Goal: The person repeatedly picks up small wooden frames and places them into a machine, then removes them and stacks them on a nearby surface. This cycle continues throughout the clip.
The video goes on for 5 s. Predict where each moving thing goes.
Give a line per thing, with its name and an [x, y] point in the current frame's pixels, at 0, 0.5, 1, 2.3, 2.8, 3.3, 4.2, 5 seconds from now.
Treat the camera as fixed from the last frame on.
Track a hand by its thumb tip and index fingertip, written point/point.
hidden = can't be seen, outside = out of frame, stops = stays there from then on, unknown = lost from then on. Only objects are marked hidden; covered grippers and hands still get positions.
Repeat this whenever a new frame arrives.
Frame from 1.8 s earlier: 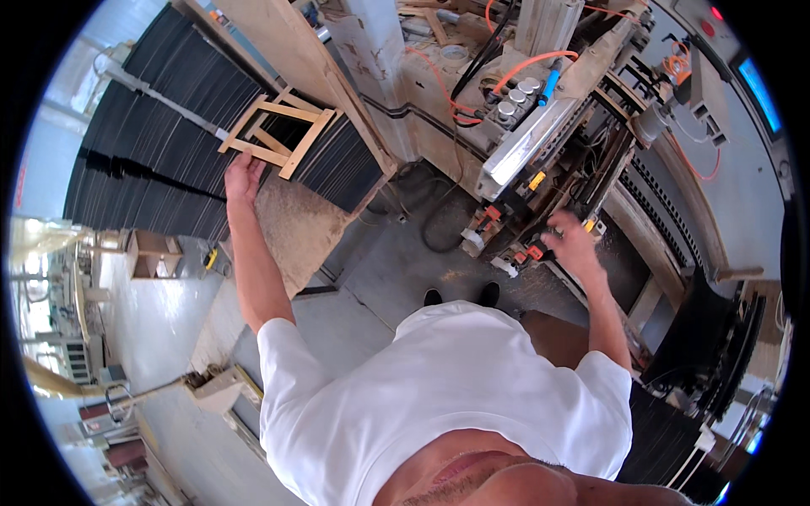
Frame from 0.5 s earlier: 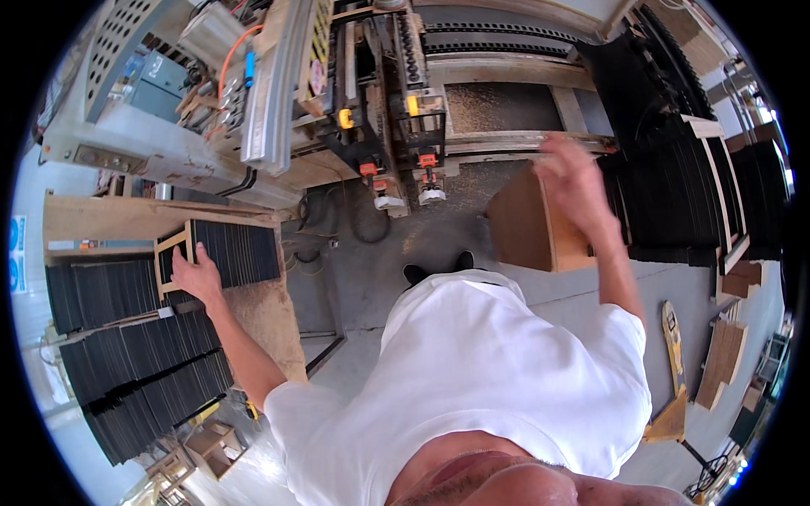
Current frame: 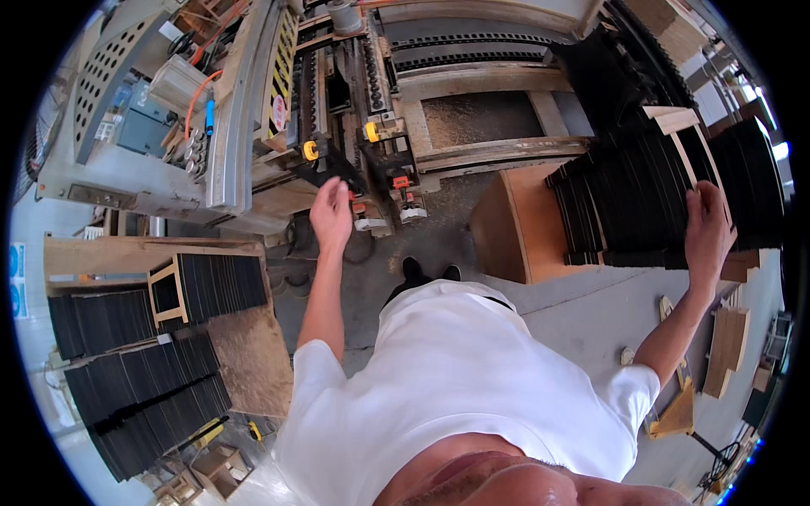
small wooden frame: [327, 30] [327, 30] [330, 40] [340, 146] [317, 201] [314, 223] [328, 221] [261, 268]
small wooden frame: [694, 171] [671, 112] [470, 75] [328, 57] [327, 37] [322, 31] [333, 25] [315, 16]
left hand: [342, 186]/[337, 180] [326, 67]/[333, 72] [319, 47]/[321, 58] [340, 188]/[337, 179] [315, 240]/[316, 233] [307, 256]/[308, 250] [332, 250]/[333, 247] [270, 306]/[267, 299]
right hand: [696, 192]/[701, 186] [675, 177]/[679, 162] [484, 128]/[477, 107] [336, 70]/[327, 64] [321, 55]/[316, 50] [322, 47]/[315, 40] [330, 41]/[320, 42] [317, 47]/[314, 37]

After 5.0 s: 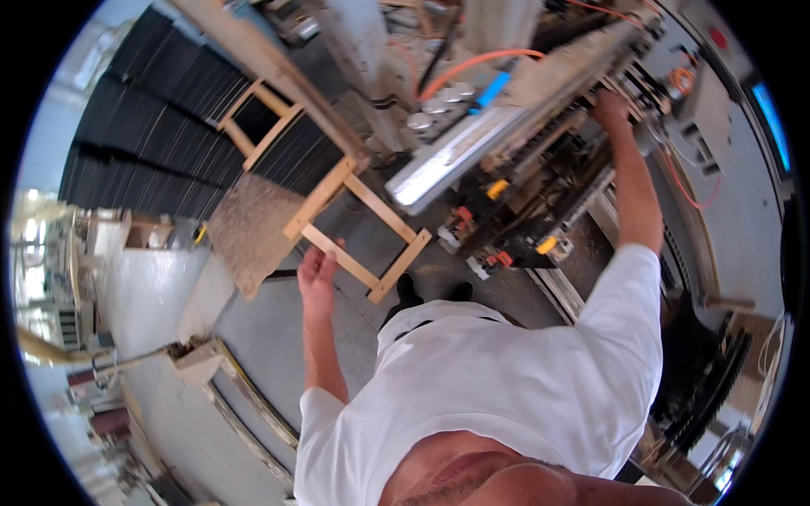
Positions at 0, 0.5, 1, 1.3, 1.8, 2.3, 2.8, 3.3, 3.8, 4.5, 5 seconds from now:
small wooden frame: [357, 229] [246, 136] [251, 126] stops
small wooden frame: [620, 91] [610, 109] [610, 109] [610, 109] [610, 109] [610, 109] [610, 109] [610, 109] [605, 105] [575, 156] [525, 237]
small wooden frame: outside outside outside outside outside [625, 502] [633, 334] [615, 231] [622, 282] [588, 163] [590, 136]
left hand: [328, 255]/[331, 243] [220, 150]/[226, 149] [273, 151]/[256, 128] [279, 150]/[268, 123] [306, 168]/[295, 153] [517, 261]/[520, 252] [554, 251]/[560, 245] [559, 184]/[562, 186] [595, 114]/[591, 119] [558, 175]/[563, 166] [485, 255]/[493, 240]
right hand: [590, 109]/[598, 99] [506, 229]/[515, 214] [469, 295]/[480, 281] [478, 309]/[489, 297] [601, 458]/[618, 459] outside [593, 372]/[604, 365] [591, 261]/[600, 252] [591, 320]/[602, 310] [575, 187]/[580, 178] [578, 149]/[578, 140]

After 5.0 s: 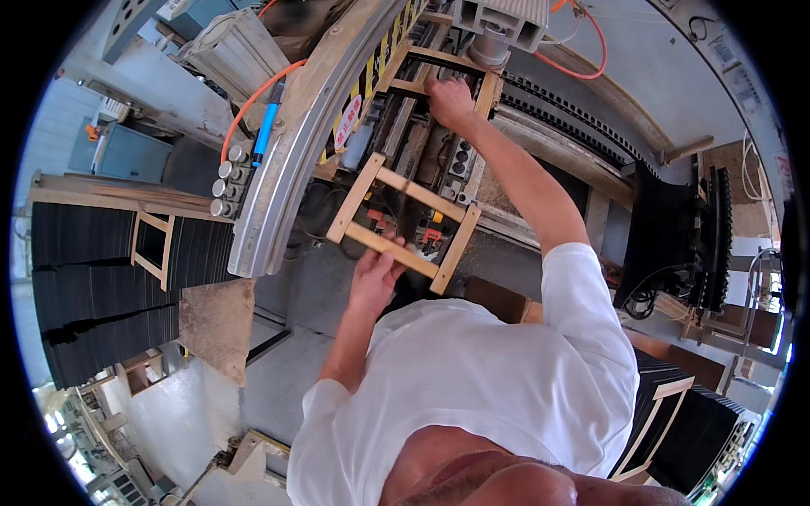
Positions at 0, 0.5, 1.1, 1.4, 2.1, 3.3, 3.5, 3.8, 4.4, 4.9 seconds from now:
small wooden frame: [404, 223] [343, 264] [322, 270] [328, 267] [330, 279] [157, 239] [157, 238] [146, 251] [152, 247] [152, 247]
small wooden frame: [442, 81] [453, 46] [455, 39] [452, 41] [450, 35] [455, 41] stops
left hand: [389, 252]/[393, 234] [338, 293]/[338, 279] [311, 289]/[310, 279] [315, 284]/[313, 275] [331, 297]/[328, 289] [146, 259]/[153, 259] [147, 258]/[148, 262] [179, 239]/[162, 229] [214, 259]/[204, 249] [406, 234]/[407, 222]
right hand: [440, 100]/[435, 91] [442, 62]/[439, 53] [447, 51]/[441, 41] [446, 49]/[439, 38] [443, 46]/[439, 37] [404, 225]/[406, 217] [416, 263]/[417, 254] [409, 273]/[409, 262] [536, 369]/[549, 363] [635, 444]/[643, 439]

